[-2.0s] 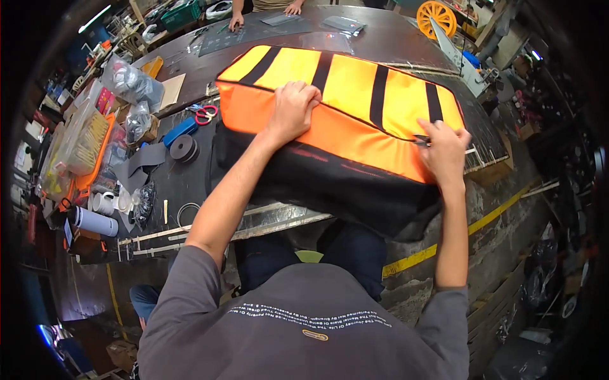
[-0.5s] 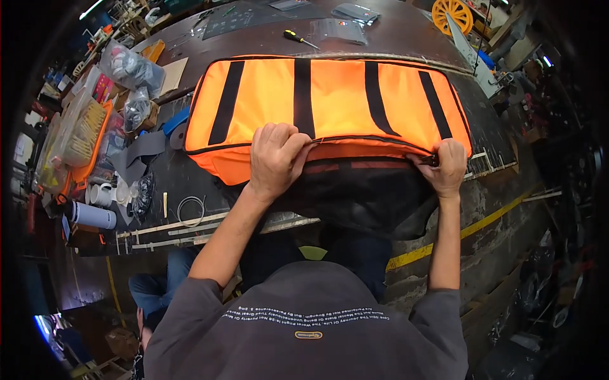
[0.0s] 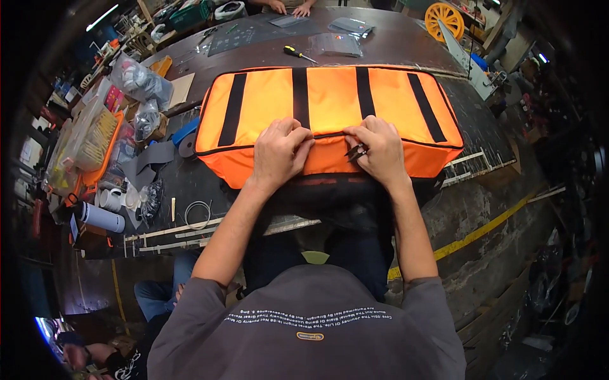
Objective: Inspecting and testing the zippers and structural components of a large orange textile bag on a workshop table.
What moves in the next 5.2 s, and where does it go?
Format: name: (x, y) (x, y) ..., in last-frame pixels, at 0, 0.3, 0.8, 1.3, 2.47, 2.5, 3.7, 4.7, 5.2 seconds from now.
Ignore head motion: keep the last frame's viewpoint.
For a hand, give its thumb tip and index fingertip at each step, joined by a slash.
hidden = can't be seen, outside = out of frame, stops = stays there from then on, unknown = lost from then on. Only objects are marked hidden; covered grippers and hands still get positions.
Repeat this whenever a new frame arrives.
small thread snips: (357, 152) (360, 146) (359, 140) hidden (342, 150) (341, 150) (351, 142) (351, 154) (351, 153)
left hand: (309, 139)/(306, 135) (325, 143)/(320, 140) (328, 144)/(323, 146) (330, 148)/(327, 147) (308, 129)/(308, 123) (309, 131)/(310, 125) (319, 119)/(313, 115) (321, 137)/(320, 133) (310, 143)/(316, 140)
right hand: (351, 138)/(354, 134) (353, 136)/(358, 133) (359, 143)/(365, 131) (354, 142)/(352, 135) (343, 146)/(343, 138) (343, 145)/(342, 137) (340, 136)/(334, 155) (332, 146)/(329, 156) (331, 146)/(329, 156)

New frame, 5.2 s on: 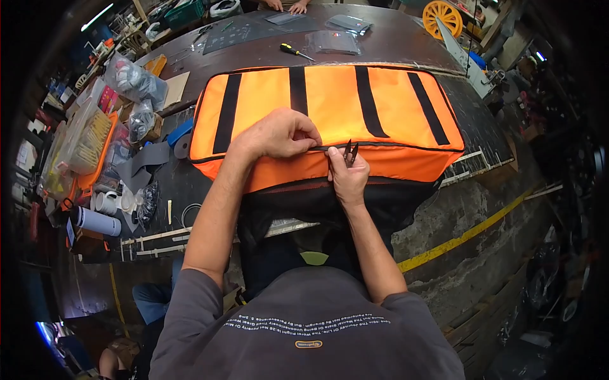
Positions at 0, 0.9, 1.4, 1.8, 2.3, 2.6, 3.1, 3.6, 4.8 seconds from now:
small thread snips: (350, 154) (349, 152) (350, 159) (352, 166) (347, 163) (372, 153) (366, 152) (366, 157) (363, 159)
left hand: (308, 144)/(315, 141) (310, 142)/(312, 137) (311, 144)/(311, 139) (312, 143)/(311, 140) (312, 142)/(312, 139) (314, 142)/(316, 138) (316, 144)/(325, 142) (291, 129)/(298, 121) (386, 132)/(380, 129)
right hand: (330, 147)/(328, 157) (329, 146)/(330, 159) (333, 149)/(337, 163) (332, 153)/(343, 159) (330, 150)/(340, 155) (348, 144)/(356, 166) (346, 145)/(345, 155) stops

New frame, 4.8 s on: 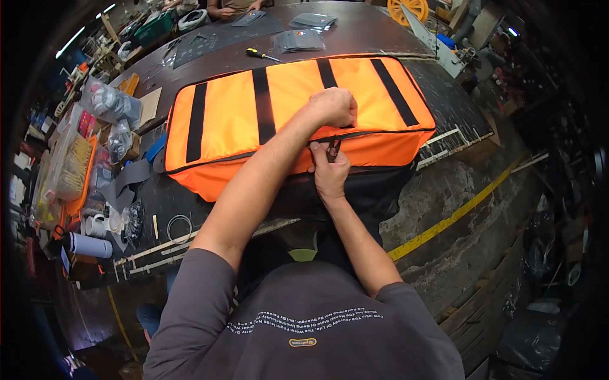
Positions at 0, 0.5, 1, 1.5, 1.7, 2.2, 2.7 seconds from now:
small thread snips: (333, 150) (329, 150) (323, 154) (362, 135) (379, 127) (375, 128) (370, 126)
left hand: (353, 120)/(347, 118) (321, 82)/(314, 101) (343, 117)/(340, 114) (345, 107)/(339, 109) (341, 103)/(336, 105) (345, 106)/(342, 102) (345, 111)/(341, 112)
right hand: (313, 142)/(311, 149) (310, 142)/(309, 151) (306, 147)/(306, 154) (351, 143)/(359, 139) (371, 125)/(385, 121) (368, 125)/(377, 127) (363, 123)/(370, 123)

